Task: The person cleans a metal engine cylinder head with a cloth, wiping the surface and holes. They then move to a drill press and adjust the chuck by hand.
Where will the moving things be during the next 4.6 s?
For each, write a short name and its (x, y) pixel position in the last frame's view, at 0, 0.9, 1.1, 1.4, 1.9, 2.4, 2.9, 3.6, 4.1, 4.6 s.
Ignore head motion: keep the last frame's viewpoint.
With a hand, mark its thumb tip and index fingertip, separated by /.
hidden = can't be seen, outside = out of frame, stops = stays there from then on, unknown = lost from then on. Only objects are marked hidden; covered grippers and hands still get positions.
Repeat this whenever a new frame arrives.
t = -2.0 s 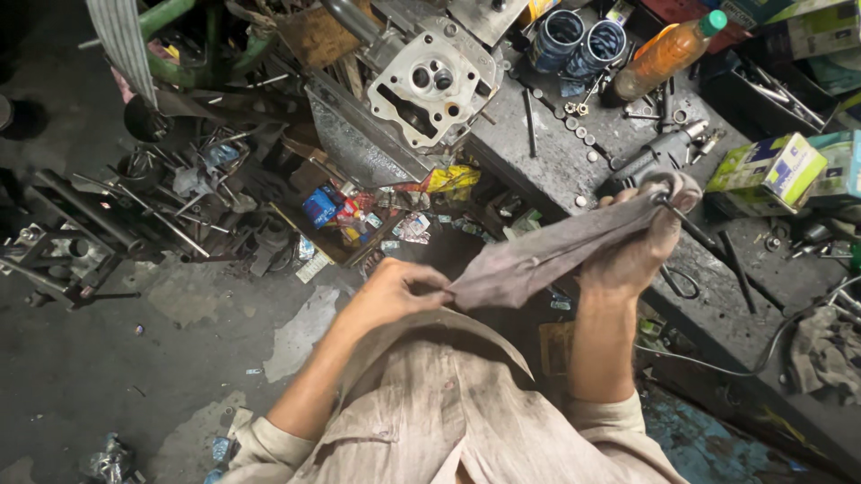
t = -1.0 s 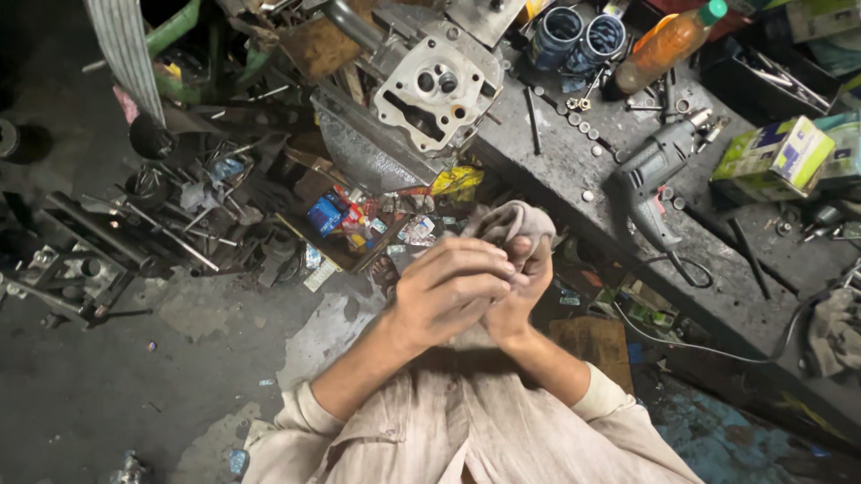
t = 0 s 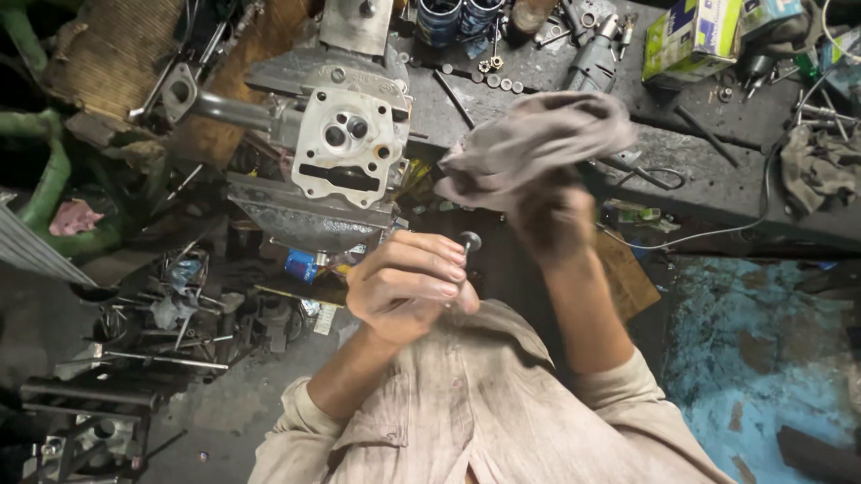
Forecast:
grey cloth rag: (535, 145) (432, 207) (431, 182) (440, 149) (454, 126) (454, 129) (509, 143) (513, 185) (482, 245) (513, 146)
steel engine valve: (467, 247) (438, 208) (450, 182) (460, 143) (455, 112) (461, 126) (419, 119) (346, 5) (349, 14) (349, 14)
left hand: (459, 283)/(448, 282) (437, 244)/(427, 237) (456, 228)/(452, 217) (470, 213)/(477, 190) (463, 154)/(450, 144) (466, 181)/(471, 168) (382, 124)/(413, 110) outside (475, 265)/(503, 218) (506, 242)/(516, 193)
right hand: (527, 194)/(513, 119) (460, 237)/(445, 220) (441, 235)/(451, 207) (476, 192)/(466, 191) (470, 172)/(474, 139) (488, 166)/(476, 154) (525, 147)/(513, 150) (521, 210)/(526, 168) (551, 258)/(515, 256) (543, 253)/(531, 241)

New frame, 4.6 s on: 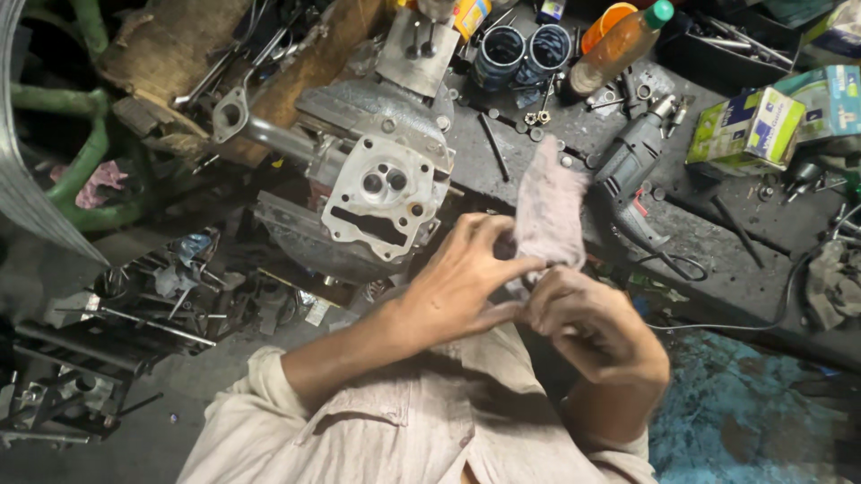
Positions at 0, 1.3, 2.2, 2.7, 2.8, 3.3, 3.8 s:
grey cloth rag: (548, 222) (470, 211) (470, 147) (482, 133) (462, 163) (491, 229) (465, 295)
left hand: (520, 312)/(541, 266) (328, 215)/(323, 203) (310, 211)/(302, 197) (311, 216)/(298, 204) (312, 215)/(297, 205) (408, 279)/(404, 277) (443, 327)/(426, 315)
right hand: (555, 336)/(547, 326) (472, 238)/(465, 215) (451, 199)/(419, 169) (455, 196)/(458, 179) (442, 205)/(452, 193) (536, 272)/(530, 264) (480, 339)/(484, 317)

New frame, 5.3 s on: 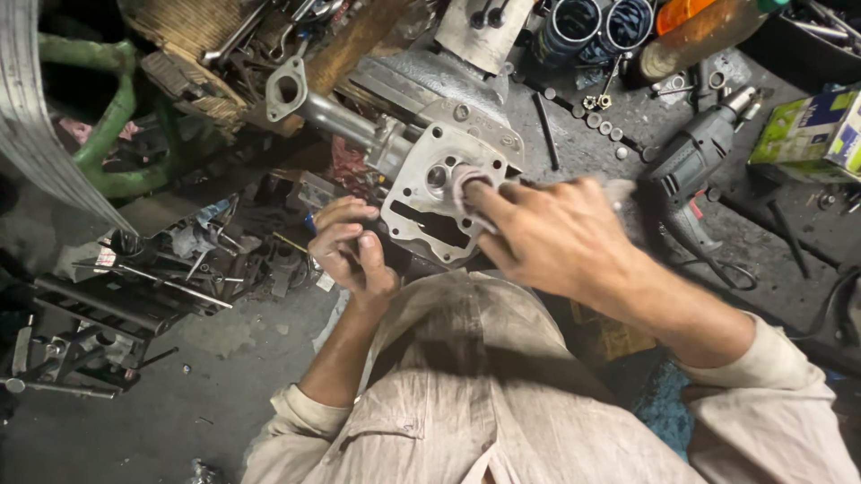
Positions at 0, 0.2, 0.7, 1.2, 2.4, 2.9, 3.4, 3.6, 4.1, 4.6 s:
grey cloth rag: (474, 188) (533, 311) (508, 288) (525, 273) (512, 239) (502, 184) (563, 211) (527, 189) (506, 190) (540, 152)
left hand: (371, 236)/(353, 231) (362, 228)/(342, 223) (357, 230)/(343, 213) (366, 232)/(351, 214) (400, 209)/(377, 199) (410, 213)/(382, 209) (407, 215)/(382, 210) (408, 219)/(384, 214) stops
right hand: (500, 223)/(488, 185) (529, 310)/(483, 332) (519, 300)/(501, 289) (550, 291)/(508, 269) (575, 235)/(566, 234) (512, 225)/(517, 186) (562, 254)/(533, 218) (549, 223)/(542, 196) (515, 214)/(498, 170) (550, 196)/(501, 178)

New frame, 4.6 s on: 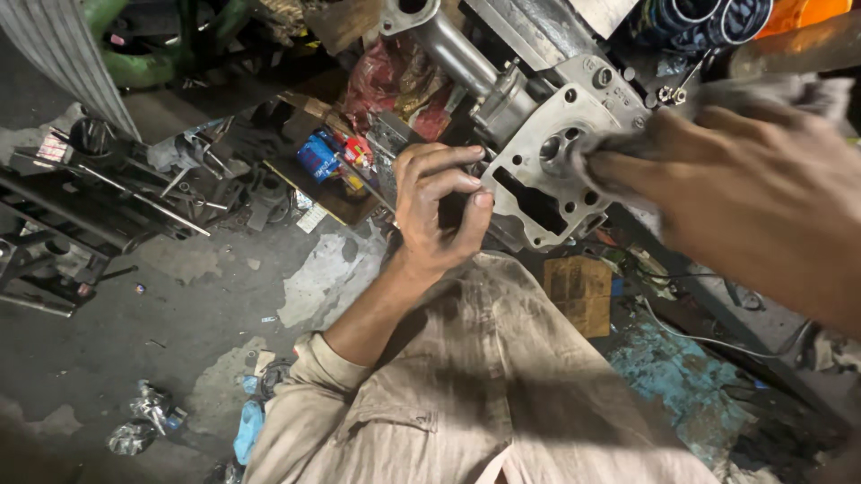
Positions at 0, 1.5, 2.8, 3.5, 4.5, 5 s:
grey cloth rag: (659, 141) (613, 177) (628, 203) (645, 223) (615, 232) (576, 184)
right hand: (654, 192)/(600, 160) (599, 216)/(571, 183) (632, 227)/(625, 175) (657, 237)/(606, 210) (664, 241)/(679, 222) (596, 204)/(600, 208)

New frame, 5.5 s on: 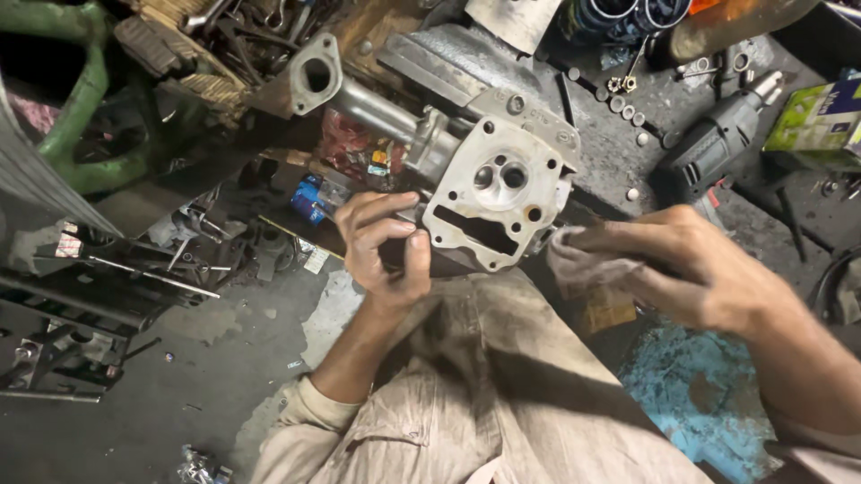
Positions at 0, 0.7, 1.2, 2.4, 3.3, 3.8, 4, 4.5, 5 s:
grey cloth rag: (585, 262) (600, 212) (619, 153) stops
steel engine valve: hidden outside outside (668, 11) (538, 148) (512, 158) (509, 157) (518, 160) (510, 159)
left hand: (421, 229)/(403, 225) (403, 238)/(380, 235) (398, 246)/(376, 245) (382, 244)/(351, 238) (391, 214)/(366, 210) (402, 202)/(384, 204) (404, 203)/(385, 206) (414, 198)/(393, 206) (413, 212)/(391, 213)
right hand: (611, 271)/(566, 248) (600, 229)/(585, 205) (605, 39)/(609, 4) outside (552, 142)/(575, 79) (518, 159)/(528, 135) (537, 162)/(522, 157) (556, 169)/(530, 169) (556, 173)/(520, 150)

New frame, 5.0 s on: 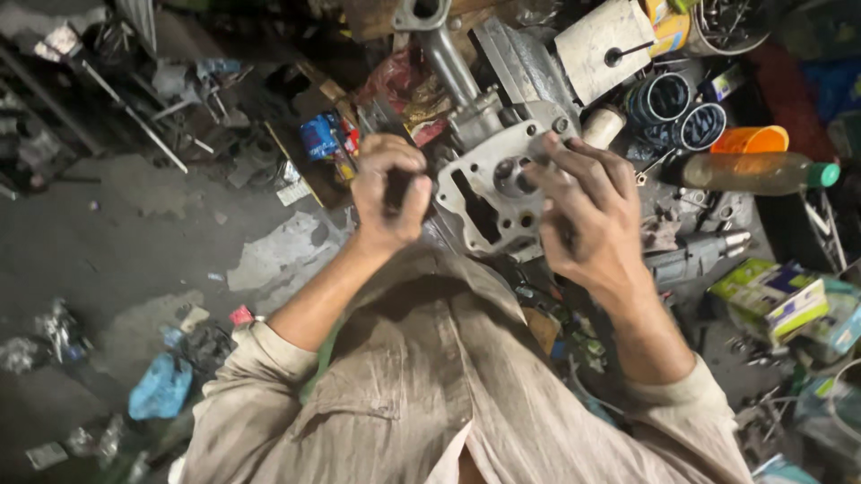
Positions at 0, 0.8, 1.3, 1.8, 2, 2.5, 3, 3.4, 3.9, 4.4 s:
steel engine valve: (526, 177) (515, 165) (515, 166) (518, 166) (518, 162) (516, 162) (515, 151) (516, 155) stops
left hand: (425, 176)/(409, 165) (437, 226)/(472, 190) (467, 227)/(480, 202) (476, 224)/(492, 214) (471, 222)/(487, 214) (470, 220)/(484, 215) (467, 216)/(478, 221) (472, 213)/(486, 194) (467, 217)/(476, 236) (468, 218)/(478, 213)
right hand: (555, 208)/(538, 172) (538, 178)/(536, 149) (541, 181)/(526, 164) (539, 192)/(527, 172) (535, 188)/(521, 165) (534, 184)/(519, 165) (521, 172)/(522, 147) (538, 181)/(526, 162) (539, 187)/(525, 160) (538, 191)/(518, 159)

